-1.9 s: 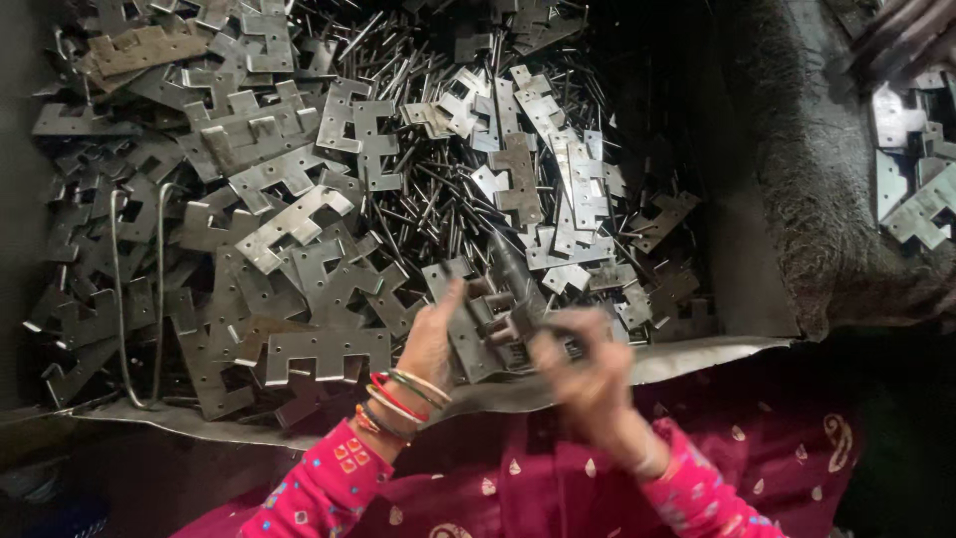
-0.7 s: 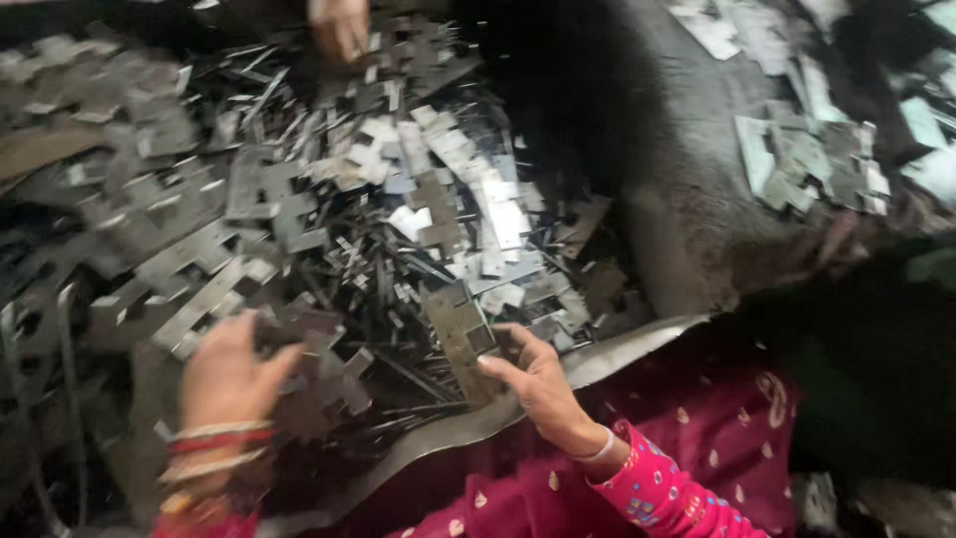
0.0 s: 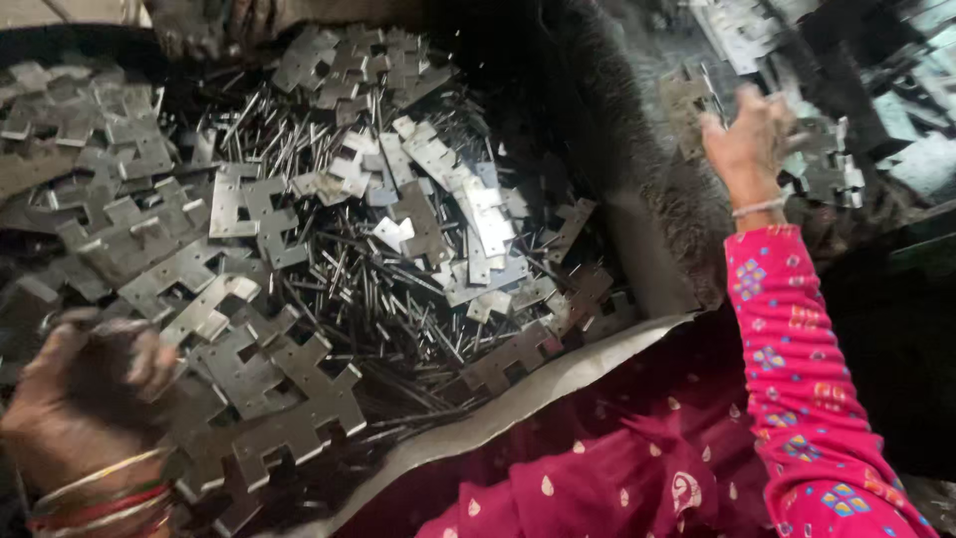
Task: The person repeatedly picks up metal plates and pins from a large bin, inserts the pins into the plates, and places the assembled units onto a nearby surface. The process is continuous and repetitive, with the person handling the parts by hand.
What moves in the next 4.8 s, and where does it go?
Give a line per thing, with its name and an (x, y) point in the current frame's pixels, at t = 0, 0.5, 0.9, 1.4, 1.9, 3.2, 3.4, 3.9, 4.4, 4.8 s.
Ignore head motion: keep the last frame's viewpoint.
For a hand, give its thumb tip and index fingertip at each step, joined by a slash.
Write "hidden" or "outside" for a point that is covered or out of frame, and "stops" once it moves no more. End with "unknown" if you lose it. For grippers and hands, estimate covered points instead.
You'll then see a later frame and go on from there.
large steel hinge plate: (105, 351) (412, 387) (420, 404) (384, 386) (386, 396) (711, 75) (703, 69) (680, 83) stops
small steel hinge plate: hidden (528, 296) (497, 332) (469, 343) (396, 395) (716, 74) (706, 68) (684, 81) stops
large steel hinge plate: hidden hidden hidden hidden hidden (224, 372) (243, 365) (391, 380) (405, 416) (370, 403)
left hand: (62, 361)/(112, 358) (421, 401)/(414, 387) (434, 413)/(428, 401) (400, 349)/(424, 339) (381, 347)/(424, 336) (187, 317)/(195, 331) (198, 323)/(239, 328) (427, 392)/(408, 376) (422, 411)/(419, 407) (402, 424)/(400, 421)
right hand: (720, 106)/(743, 85) (508, 359)/(497, 329) (533, 319)/(525, 305) (484, 333)/(481, 288) (441, 407)/(431, 361) (725, 72)/(743, 61) (693, 81)/(725, 54) (500, 311)/(506, 291) (511, 320)/(518, 297) (504, 320)/(504, 286)

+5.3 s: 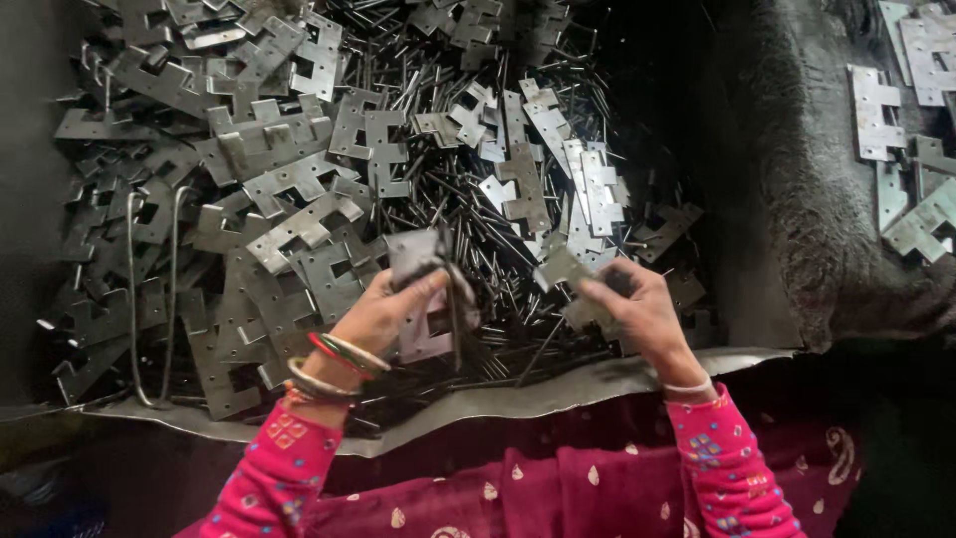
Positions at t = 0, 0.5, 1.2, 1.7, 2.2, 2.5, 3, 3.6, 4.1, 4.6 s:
large steel hinge plate: (423, 294) (455, 327) (510, 321) (770, 165) (860, 104) (869, 107) stops
small steel hinge plate: (583, 287) (467, 330) (515, 321) (773, 166) (863, 103) (875, 105) stops
large steel hinge plate: hidden hidden hidden (294, 225) (285, 192) (369, 264) (468, 274) (537, 293) (497, 329) (488, 334)
small steel hinge plate: hidden hidden hidden hidden hidden hidden hidden (661, 271) (518, 330) (492, 334)
thin steel pin: (454, 326) (470, 304) hidden hidden hidden hidden hidden hidden hidden hidden
left hand: (443, 283)/(457, 288) (431, 272)/(480, 281) (422, 313)/(407, 297) (336, 228)/(324, 235) (235, 200)/(218, 173) (398, 264)/(395, 237) (496, 312)/(494, 280) (542, 315)/(534, 308) (475, 288)/(516, 299) (485, 293)/(498, 295)
right hand: (582, 288)/(588, 291) (481, 358)/(490, 322) (527, 335)/(523, 311) (783, 197)/(792, 183) (832, 125)/(866, 117) (569, 282)/(580, 255) (558, 258)/(556, 242) (668, 239)/(659, 235) (496, 312)/(500, 291) (511, 345)/(501, 329)

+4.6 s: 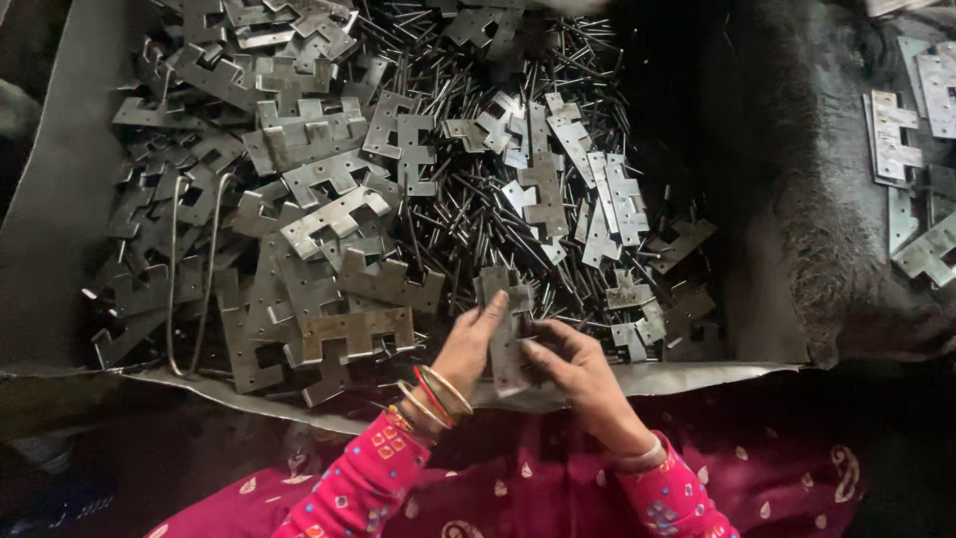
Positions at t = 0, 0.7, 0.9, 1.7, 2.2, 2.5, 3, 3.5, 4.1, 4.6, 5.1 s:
large steel hinge plate: (505, 330) (678, 252) (807, 206) (879, 200) (879, 200) (879, 200) (879, 200) (879, 200) hidden hidden hidden
small steel hinge plate: (509, 330) (684, 252) (814, 206) (885, 200) (885, 200) (885, 200) (885, 200) (885, 200) hidden hidden hidden
large steel hinge plate: hidden hidden hidden (353, 219) (488, 283) (486, 295) (414, 255) (517, 323) (550, 308) (891, 186) (880, 186)
small steel hinge plate: hidden hidden hidden hidden (624, 271) (615, 265) (616, 277) (534, 325) (554, 308) (898, 186) (885, 187)
rusty brown hinge plate: (357, 332) (357, 332) (357, 332) (357, 332) (357, 332) (357, 332) (357, 332) (357, 332) (385, 299) (399, 282) (451, 265)
thin steel pin: hidden hidden hidden hidden hidden hidden (446, 262) (518, 284) hidden hidden hidden
left hand: (504, 290)/(516, 293) (431, 306)/(419, 255) (435, 301)/(429, 250) (297, 175)/(338, 168) (499, 286)/(485, 280) (490, 298)/(487, 292) (415, 218)/(428, 223) (498, 271)/(544, 287) (436, 297)/(412, 285) (407, 295)/(388, 282) (449, 251)/(466, 266)
right hand: (527, 343)/(517, 327) (693, 273)/(685, 262) (829, 228)/(827, 218) (666, 270)/(687, 260) (629, 291)/(638, 273) (618, 277)/(629, 269) (624, 272)/(627, 272) (534, 296)/(538, 285) (574, 329)/(566, 314) (899, 205)/(904, 203) (661, 304)/(664, 280)

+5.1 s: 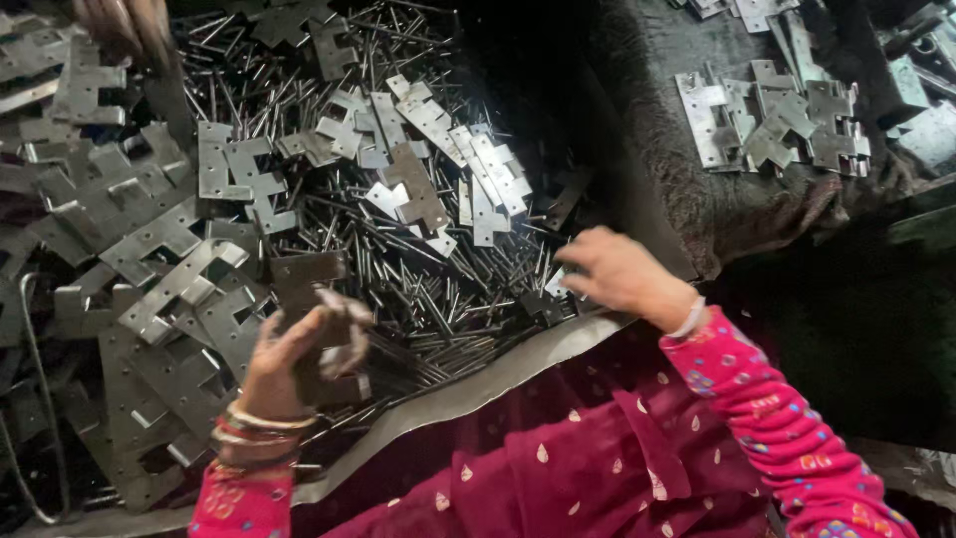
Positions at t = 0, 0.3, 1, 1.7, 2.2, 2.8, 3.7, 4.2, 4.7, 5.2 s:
rusty brown hinge plate: (317, 321) (316, 300) (408, 361) (402, 337) (419, 348) (453, 322) (784, 72) (745, 41) stops
small steel hinge plate: hidden hidden (546, 273) (465, 297) (428, 348) (458, 321) (789, 71) (748, 40) stops
large steel hinge plate: hidden hidden hidden hidden hidden hidden (259, 301) (273, 319) (398, 314) (348, 300)
left hand: (315, 303)/(343, 311) (350, 320)/(373, 319) (424, 356)/(421, 356) (412, 301)/(436, 283) (416, 291)/(447, 291) (258, 317)/(194, 307) (222, 281)/(202, 267) (212, 278)/(262, 277) (409, 332)/(388, 319) (382, 303)/(395, 302)
right hand: (564, 277)/(560, 253) (579, 271)/(561, 253) (564, 286)/(554, 266) (481, 307)/(478, 291) (458, 355)/(446, 330) (478, 334)/(471, 319) (803, 70)/(819, 71) (676, 134)/(690, 122) (554, 316)/(541, 282) (542, 267)/(544, 250)

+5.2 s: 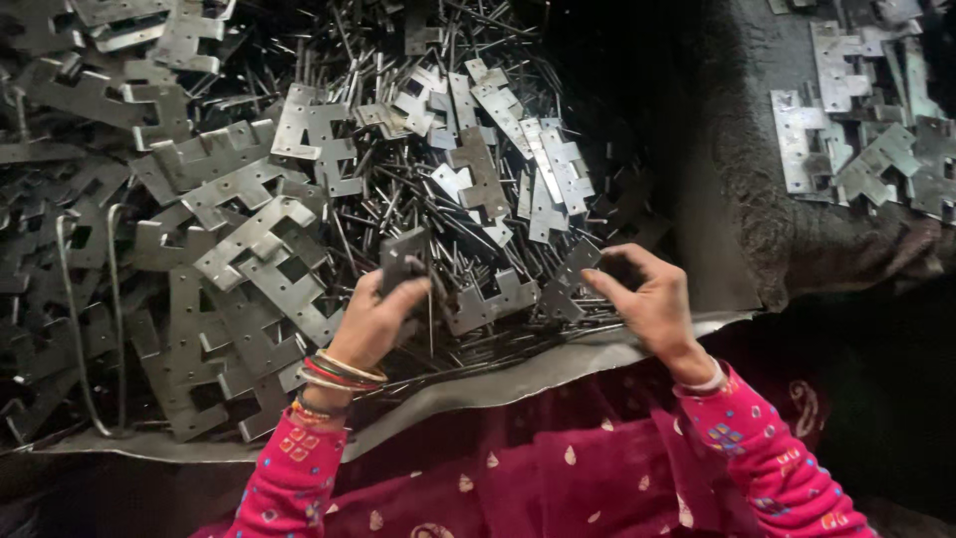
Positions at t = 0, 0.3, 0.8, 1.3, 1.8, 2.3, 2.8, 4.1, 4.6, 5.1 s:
large steel hinge plate: (403, 276) (444, 319) (453, 321) (486, 326) (652, 211) (818, 80) (822, 64) stops
small steel hinge plate: (571, 279) (500, 307) (459, 320) (490, 324) (658, 210) (824, 81) (826, 64) stops
large steel hinge plate: (254, 241) (254, 241) (254, 241) (253, 237) (193, 189) (401, 223) (318, 257) (267, 264) (415, 290) (471, 311)
small steel hinge plate: (491, 300) (491, 300) (491, 300) (491, 300) (491, 300) (491, 300) (491, 300) (482, 282) (425, 292) (476, 308)
thin steel pin: (430, 317) (460, 317) hidden hidden hidden hidden hidden hidden hidden hidden
left hand: (429, 285)/(440, 286) (442, 280)/(492, 280) (450, 277)/(485, 282) (282, 261)/(225, 229) (166, 228)/(171, 239) (382, 269)/(365, 241) (290, 211)/(303, 207) (278, 219)/(294, 216) (390, 249)/(434, 243) (330, 248)/(290, 245)
right hand: (589, 272)/(594, 256) (539, 280)/(532, 261) (485, 343)/(487, 308) (512, 332)/(503, 316) (654, 243)/(648, 228) (833, 82)/(833, 79) (621, 186)/(632, 170) (510, 293)/(506, 276) (459, 324)/(461, 292) (497, 318)/(490, 295)

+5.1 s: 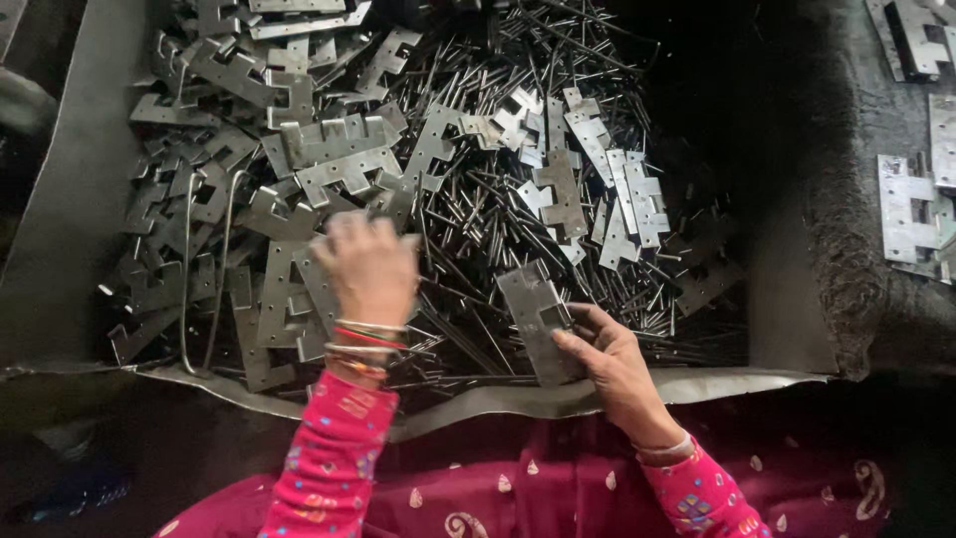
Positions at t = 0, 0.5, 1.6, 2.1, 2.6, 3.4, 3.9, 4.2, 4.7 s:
large steel hinge plate: (538, 323) (697, 247) (925, 138) (925, 138) hidden hidden hidden hidden hidden
small steel hinge plate: (542, 321) (702, 247) (930, 138) (930, 138) hidden hidden hidden hidden hidden
large steel hinge plate: hidden (369, 238) (418, 235) (485, 298) (492, 302) (461, 276) (513, 296) (539, 308) (567, 314)
small steel hinge plate: hidden hidden hidden (626, 219) (600, 277) (595, 282) (519, 298) (543, 307) (572, 313)
left hand: (415, 240)/(380, 232) (369, 233)/(345, 228) (417, 221)/(436, 223) (474, 311)/(474, 301) (499, 306)/(496, 305) (468, 245)/(492, 242) (506, 259)/(540, 262) (464, 241)/(449, 229) (386, 250)/(372, 210)
right hand: (560, 335)/(556, 312) (707, 272)/(709, 255) (762, 192)/(771, 186) (644, 203)/(659, 197) (624, 280)/(629, 269) (601, 282)/(602, 272) (555, 314)/(556, 291) (558, 329)/(550, 307) (584, 327)/(580, 310)

